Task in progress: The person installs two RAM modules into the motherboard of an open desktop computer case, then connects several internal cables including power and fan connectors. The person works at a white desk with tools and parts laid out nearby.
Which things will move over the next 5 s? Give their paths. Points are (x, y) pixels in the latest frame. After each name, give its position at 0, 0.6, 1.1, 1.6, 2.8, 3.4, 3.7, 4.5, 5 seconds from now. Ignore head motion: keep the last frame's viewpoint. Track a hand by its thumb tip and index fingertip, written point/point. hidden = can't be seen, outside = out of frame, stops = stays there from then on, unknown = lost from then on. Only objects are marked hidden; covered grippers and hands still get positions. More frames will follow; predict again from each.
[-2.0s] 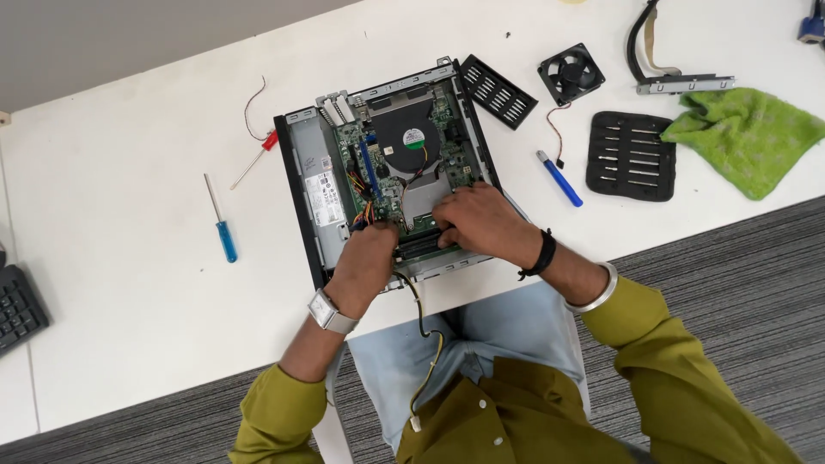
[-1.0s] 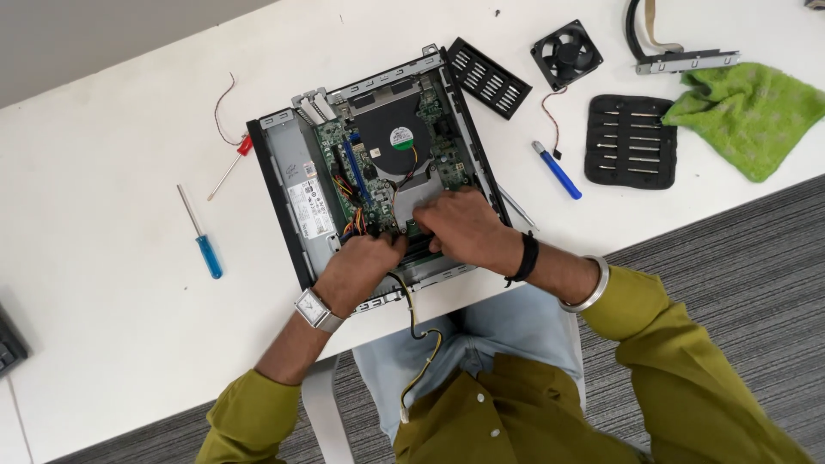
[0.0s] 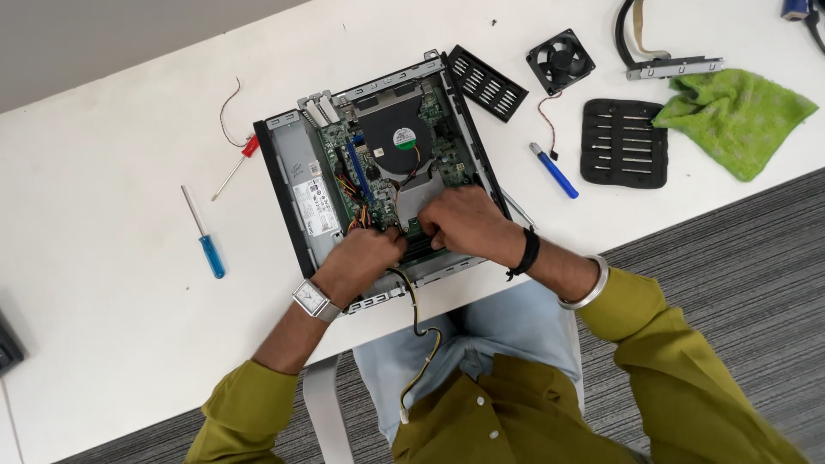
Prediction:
left hand: (385, 257)/(392, 250) (383, 255)/(395, 246) (388, 259)/(391, 258) (378, 259)/(396, 245) (450, 221)/(455, 221) (450, 253)/(431, 230) (454, 241)/(442, 218) (444, 245)/(435, 220) (439, 238)/(436, 223)
right hand: (437, 246)/(437, 235) (416, 249)/(420, 238) (416, 242)/(415, 238) (446, 211)/(438, 209) (486, 222)/(465, 194) (505, 229)/(470, 206) (501, 247)/(477, 215) (471, 246)/(467, 210) (482, 246)/(461, 218)

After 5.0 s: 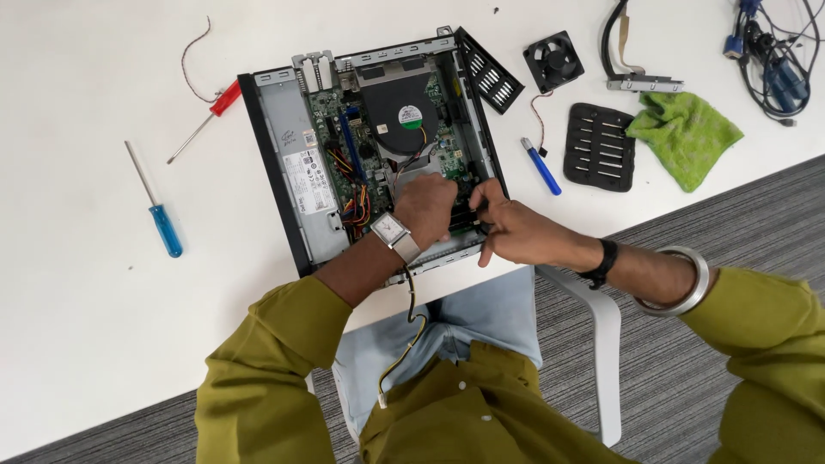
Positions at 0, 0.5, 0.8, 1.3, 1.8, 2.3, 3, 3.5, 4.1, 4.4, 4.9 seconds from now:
yellow and black power cable: (420, 317) (420, 317) (420, 317) (420, 317) (423, 327) (465, 294) (451, 243) (452, 239) (482, 226) (481, 232) (487, 232)
left hand: (441, 226)/(440, 211) (450, 245)/(441, 206) (428, 247)/(426, 235) (429, 242)/(428, 232) (422, 355)/(418, 347) (408, 347)/(403, 333) (519, 198)/(516, 176) (485, 165)/(482, 164) (470, 159)/(459, 162) (455, 173)/(459, 170) (472, 156)/(481, 152)
right hand: (499, 238)/(475, 208) (517, 225)/(484, 208) (496, 234)/(477, 227) (495, 239)/(481, 233) (453, 374)/(428, 367) (509, 336)/(491, 331) (490, 281)/(491, 248) (529, 252)/(526, 247) (545, 218)/(541, 202) (541, 228)/(531, 213) (521, 246)/(527, 230)

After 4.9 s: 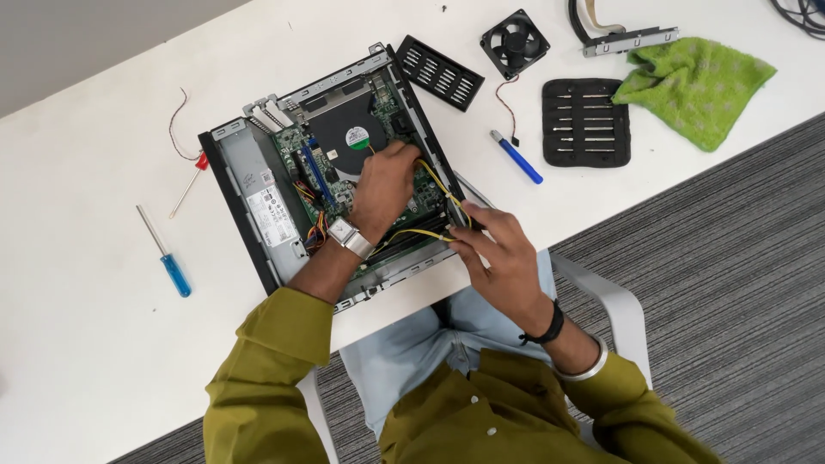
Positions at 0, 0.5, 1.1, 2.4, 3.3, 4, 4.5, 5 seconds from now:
yellow and black power cable: (454, 232) (454, 226) (441, 238) (430, 235) (440, 216) (422, 252) (439, 210) (437, 217)
left hand: (409, 164)/(416, 158) (412, 164)/(419, 163) (412, 173)/(416, 162) (433, 176)/(422, 162) (435, 183)/(426, 161) (437, 186)/(417, 152) (354, 288)/(357, 283) (346, 302)/(357, 285)
right hand: (454, 247)/(454, 231) (445, 253)/(443, 242) (440, 251)/(444, 235) (424, 277)/(436, 244) (416, 291)/(409, 243) (411, 290)/(431, 258) (412, 264)/(410, 253) (426, 271)/(418, 264)

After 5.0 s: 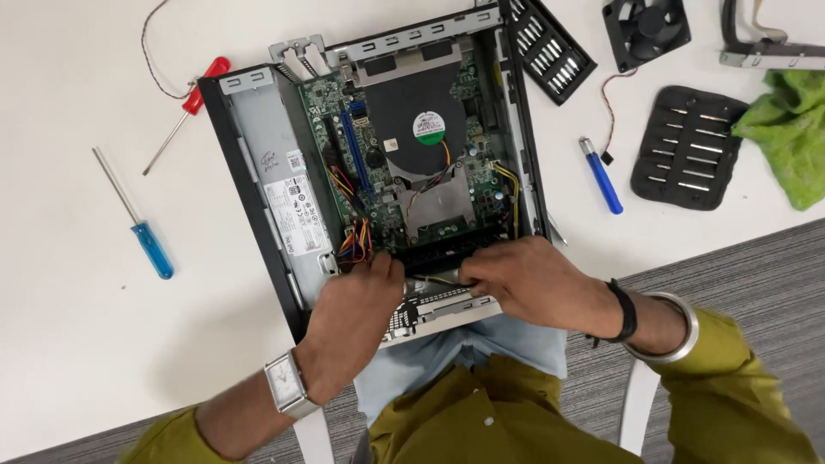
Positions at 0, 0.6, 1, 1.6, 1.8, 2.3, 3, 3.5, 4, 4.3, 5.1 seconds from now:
yellow and black power cable: (513, 232) (518, 245) (517, 252) (512, 270) (507, 268) (509, 255) (517, 271) stops
multicolored power cable bundle with black connectors: (352, 204) (352, 204) (352, 204) (352, 204) (352, 204) (352, 204) (352, 204) (358, 207) (349, 215) (335, 208) (364, 226)
left hand: (366, 302)/(382, 282) (361, 346)/(369, 340) (366, 332)/(368, 336) (429, 310)/(445, 285) (422, 310)/(427, 298) (432, 302)/(437, 294) (328, 267)/(317, 247) (385, 255)/(365, 250) (360, 256)/(346, 258) (366, 268)/(351, 269) (314, 227)/(312, 235)
right hand: (479, 289)/(469, 279) (499, 300)/(451, 294) (508, 301)/(471, 288) (557, 253)/(533, 242) (562, 248)/(539, 243) (515, 308)/(518, 268) (502, 292)/(504, 275) (451, 285)/(448, 266) (402, 204)/(381, 183) (359, 204)/(329, 179) (401, 210)/(381, 196)

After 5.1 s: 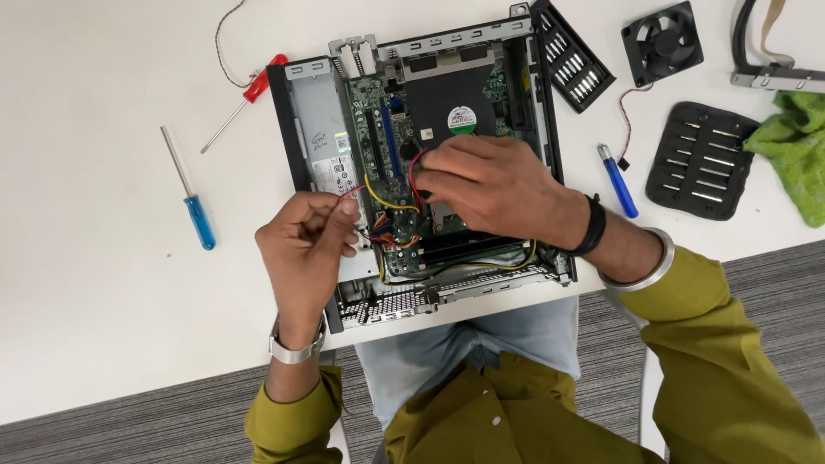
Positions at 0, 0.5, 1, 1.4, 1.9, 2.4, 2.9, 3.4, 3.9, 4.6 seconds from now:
multicolored power cable bundle with black connectors: (398, 208) (430, 230) (445, 271) (396, 285) (394, 279) (395, 276) (397, 273) stops
left hand: (354, 204)/(351, 212) (348, 192)/(346, 179) (418, 242)/(406, 198) (406, 327)/(417, 306) (428, 314)/(423, 300) (424, 314)/(422, 298) (432, 309)/(426, 294) (432, 304)/(426, 291) (435, 297)/(426, 290) (435, 298)/(426, 291)
right hand: (434, 194)/(419, 179) (451, 220)/(443, 205) (467, 264)/(468, 260) (443, 191)/(424, 177) (406, 168)/(402, 163) (398, 168)/(384, 163) (397, 195)/(383, 193) (420, 197)/(411, 196) (411, 195)/(405, 190) (406, 200)/(402, 193)

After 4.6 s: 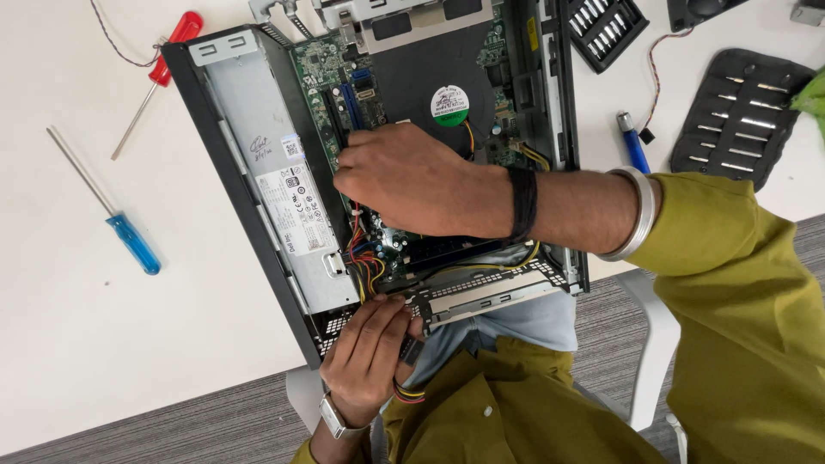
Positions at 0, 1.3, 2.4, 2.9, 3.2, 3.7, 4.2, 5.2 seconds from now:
multicolored power cable bundle with black connectors: (373, 284) (380, 252) (391, 285) (397, 270) stops
thin twisted red and black wire: (104, 31) (104, 31) (387, 213) (432, 175) (392, 239) (363, 228) (368, 211) hidden
left hand: (415, 315)/(403, 310) (172, 188)/(161, 177) (345, 250)/(377, 223) (376, 273)/(395, 246) (392, 266)/(397, 258) (360, 242)/(333, 222) (347, 275)/(327, 243) (413, 304)/(384, 259)
right hand: (373, 196)/(367, 188) (417, 259)/(421, 241) (420, 311)/(443, 281) (419, 243)/(420, 235) (393, 247)/(393, 231) (388, 251)/(379, 239) (391, 214)/(376, 215) (371, 190)/(360, 193)

